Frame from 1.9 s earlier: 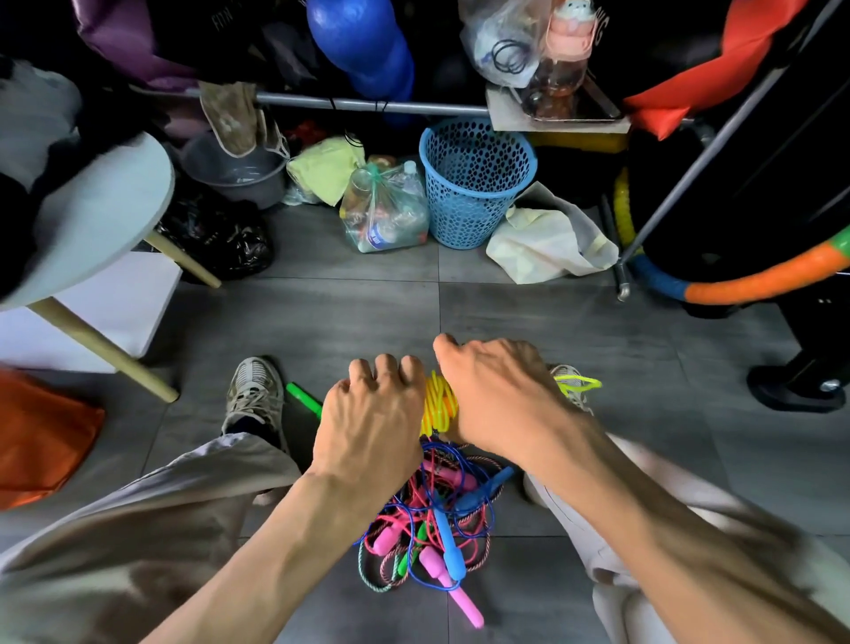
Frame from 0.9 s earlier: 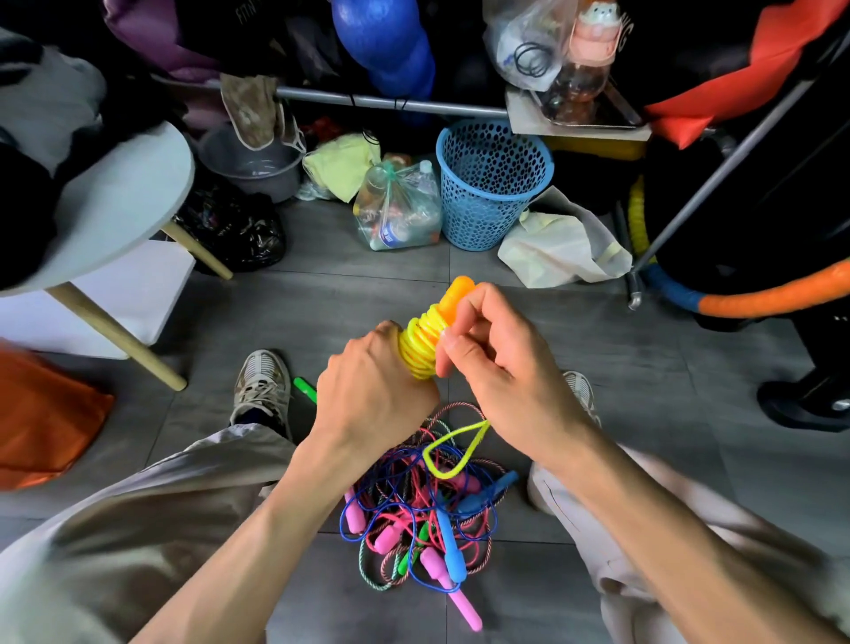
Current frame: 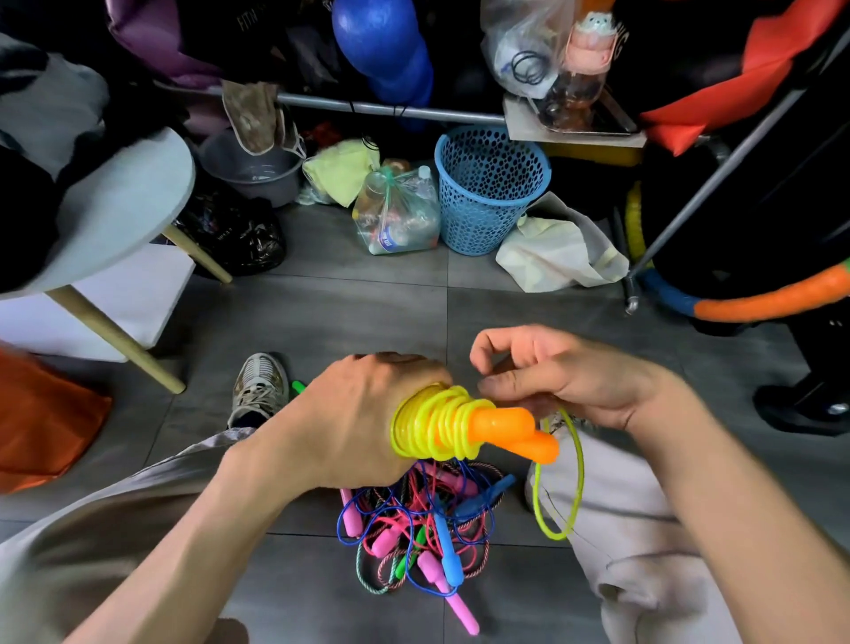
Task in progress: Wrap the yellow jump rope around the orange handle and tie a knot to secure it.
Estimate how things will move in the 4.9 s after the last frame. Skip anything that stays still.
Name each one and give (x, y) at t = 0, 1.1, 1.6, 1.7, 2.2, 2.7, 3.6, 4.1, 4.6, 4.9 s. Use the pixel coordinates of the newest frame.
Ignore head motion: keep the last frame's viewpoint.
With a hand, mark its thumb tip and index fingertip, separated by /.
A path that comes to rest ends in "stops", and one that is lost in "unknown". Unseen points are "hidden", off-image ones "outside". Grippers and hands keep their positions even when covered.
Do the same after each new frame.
yellow jump rope with orange handles: (440, 424) (414, 363) (417, 329) (426, 335) (430, 386) (457, 456) (402, 345) (377, 336) (424, 384) (453, 444)
left hand: (425, 444)/(447, 408) (411, 382)/(391, 358) (425, 404)/(412, 394) (428, 411)/(408, 394) (433, 424)/(456, 385) (435, 450)/(458, 433) (410, 412)/(417, 395) (396, 393)/(402, 378) (421, 439)/(429, 423) (433, 454)/(459, 433)
right hand: (475, 389)/(488, 375) (434, 352)/(434, 351) (442, 343)/(469, 333) (458, 355)/(484, 339) (548, 355)/(548, 345) (465, 359)/(460, 355) (530, 293)/(528, 303) (507, 324)/(510, 339) (517, 324)/(524, 327) (490, 340)/(483, 355)

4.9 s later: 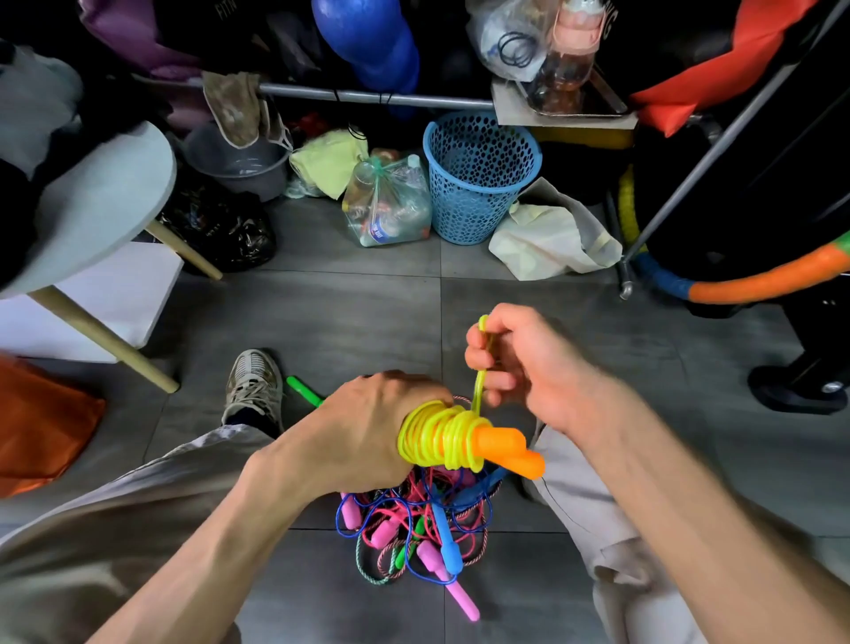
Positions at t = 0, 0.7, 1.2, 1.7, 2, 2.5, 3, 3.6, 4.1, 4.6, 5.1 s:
yellow jump rope with orange handles: (444, 436) (402, 451) (438, 380) (450, 350) (439, 353) (454, 342) (447, 348) (425, 357) (438, 366) (436, 376) (438, 363)
left hand: (424, 446)/(450, 424) (370, 474)/(379, 451) (414, 394)/(396, 327) (410, 336)/(411, 316) (399, 324)/(377, 317) (444, 356)/(441, 342) (445, 366)/(449, 362) (420, 361)/(422, 360) (439, 366)/(436, 366) (446, 396)/(438, 384) (436, 390)/(443, 376)
right hand: (479, 329)/(472, 345) (392, 397)/(380, 418) (448, 327)/(451, 354) (468, 320)/(434, 346) (462, 324)/(422, 354) (466, 307)/(463, 324) (460, 321)/(477, 345) (432, 330)/(437, 344) (450, 336)/(454, 342) (449, 346)/(457, 339) (456, 317)/(463, 312)

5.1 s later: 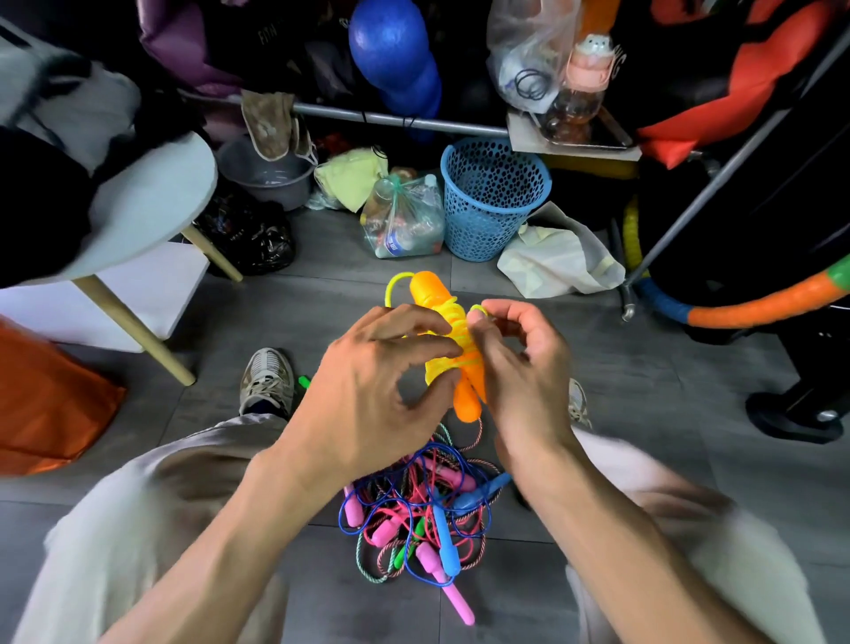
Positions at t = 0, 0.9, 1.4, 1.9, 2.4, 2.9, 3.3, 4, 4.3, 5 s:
yellow jump rope with orange handles: (456, 348) (425, 580) (409, 597) (417, 586) (439, 602) (435, 614) (438, 619) (442, 597) (445, 612) (435, 618)
left hand: (454, 369)/(460, 359) (420, 613)/(423, 598) (392, 609)/(394, 603) (403, 600)/(404, 587) (407, 639)/(408, 630) (401, 642)/(408, 637) (409, 636)/(410, 625) (415, 620)/(428, 591) (437, 638)/(438, 607) (419, 643)/(415, 629)
right hand: (473, 309)/(478, 306) (447, 552)/(448, 540) (413, 566)/(432, 570) (426, 580)/(443, 568) (440, 629)/(457, 614) (443, 623)/(444, 634) (444, 621)/(447, 622) (462, 592)/(457, 584) (466, 619)/(458, 616) (434, 637)/(453, 627)

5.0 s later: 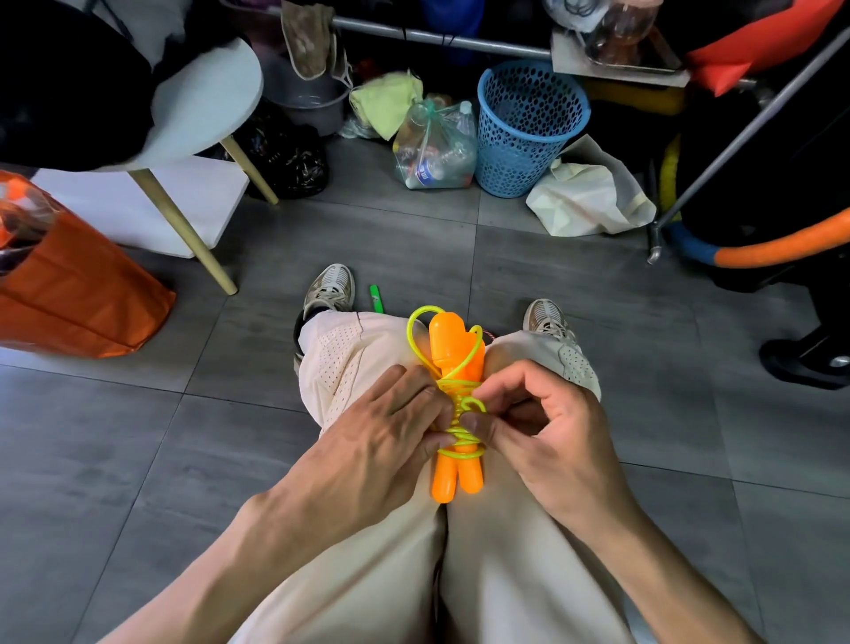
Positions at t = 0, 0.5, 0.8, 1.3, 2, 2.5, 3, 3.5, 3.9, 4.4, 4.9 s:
yellow jump rope with orange handles: (460, 409) (462, 402) (468, 401) (468, 404) (472, 416) (472, 415) (470, 425) (473, 430) (480, 429) (471, 423) (486, 357)
left hand: (446, 425)/(442, 422) (460, 403)/(461, 370) (461, 392)/(476, 372) (468, 402)/(480, 387) (452, 396)/(459, 391) (461, 393)/(464, 386) (475, 396)/(471, 392) (480, 399)/(469, 396) (479, 408)/(478, 399) (498, 390)/(450, 384) (514, 413)/(480, 332)
right hand: (458, 422)/(474, 408) (479, 398)/(486, 382) (492, 393)/(492, 374) (493, 388)/(502, 382) (485, 383)/(484, 371) (482, 388)/(470, 375) (478, 409)/(469, 400) (487, 410)/(469, 400) (492, 402)/(470, 406) (503, 410)/(488, 385) (504, 331)/(519, 336)

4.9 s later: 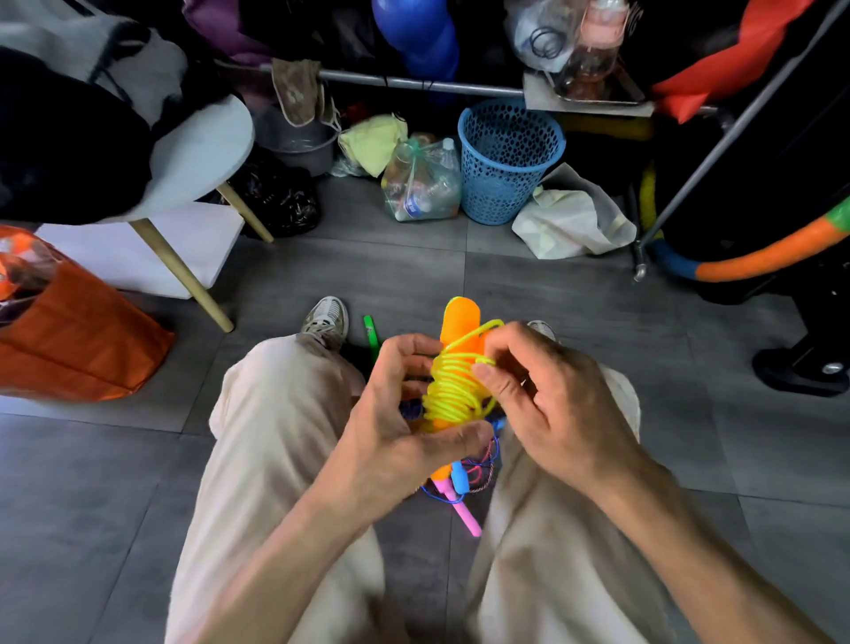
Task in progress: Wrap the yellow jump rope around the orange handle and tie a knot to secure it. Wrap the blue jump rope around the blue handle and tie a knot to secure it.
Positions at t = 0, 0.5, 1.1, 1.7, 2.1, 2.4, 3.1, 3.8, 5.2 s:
yellow jump rope with orange handles: (457, 385) (422, 356) (465, 354) (467, 330) (445, 313) (430, 311) stops
blue jump rope with blue handles: (460, 478) (460, 478) (460, 478) (460, 478) (460, 478) (460, 478) (460, 478) (460, 464) (424, 284)
left hand: (490, 437)/(455, 361) (448, 431)/(436, 334) (463, 394)/(455, 325) (414, 326)/(416, 310) (422, 320)/(420, 301) (414, 319)/(415, 305) (421, 335)/(424, 318) (434, 351)/(440, 334) (468, 247)/(483, 226)
right hand: (476, 359)/(491, 363) (504, 332)/(505, 334) (451, 348)/(448, 342) (450, 327)/(459, 332) (441, 307)/(437, 314) (447, 373)/(450, 377) (444, 495)/(457, 496) (450, 493)/(453, 487) (462, 242)/(463, 268)

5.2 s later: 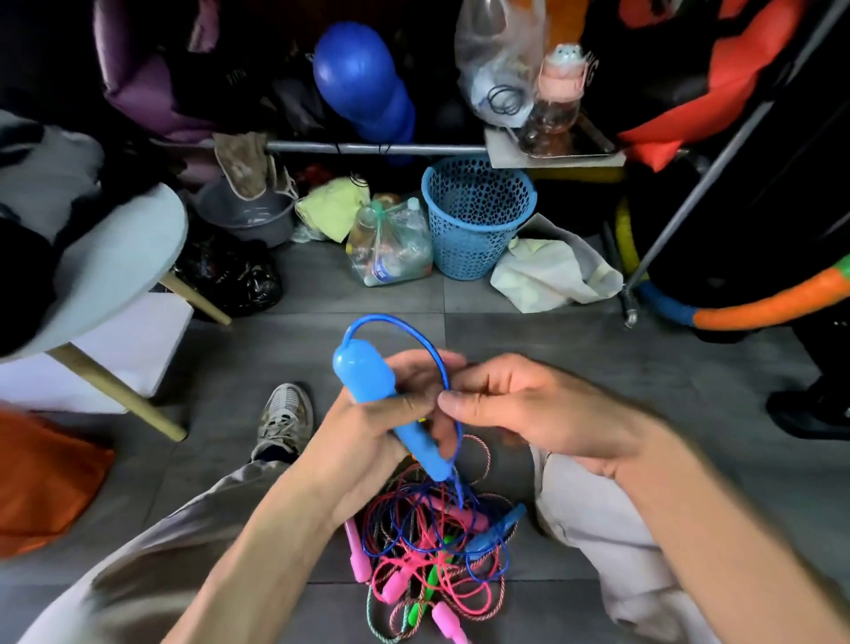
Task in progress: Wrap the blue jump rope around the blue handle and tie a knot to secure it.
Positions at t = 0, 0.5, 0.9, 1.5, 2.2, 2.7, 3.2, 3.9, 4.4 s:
blue jump rope with blue handles: (396, 409) (427, 443) (378, 399) (387, 409) (381, 407) (391, 410) (381, 397) (386, 402) (391, 410)
left hand: (445, 402)/(462, 367) (484, 458)/(496, 466) (447, 384)/(431, 397) (445, 392)/(441, 413) (442, 381)/(442, 394) (453, 384)/(452, 408) (443, 365)/(435, 396) (449, 376)/(434, 406) (450, 377)/(445, 408)
right hand: (437, 397)/(441, 439) (553, 246)/(530, 274) (424, 336)/(420, 332) (462, 319)/(434, 334) (425, 357)/(392, 369) (544, 264)/(503, 280) (611, 242)/(576, 249) (565, 261)/(533, 268) (540, 276)/(529, 278)

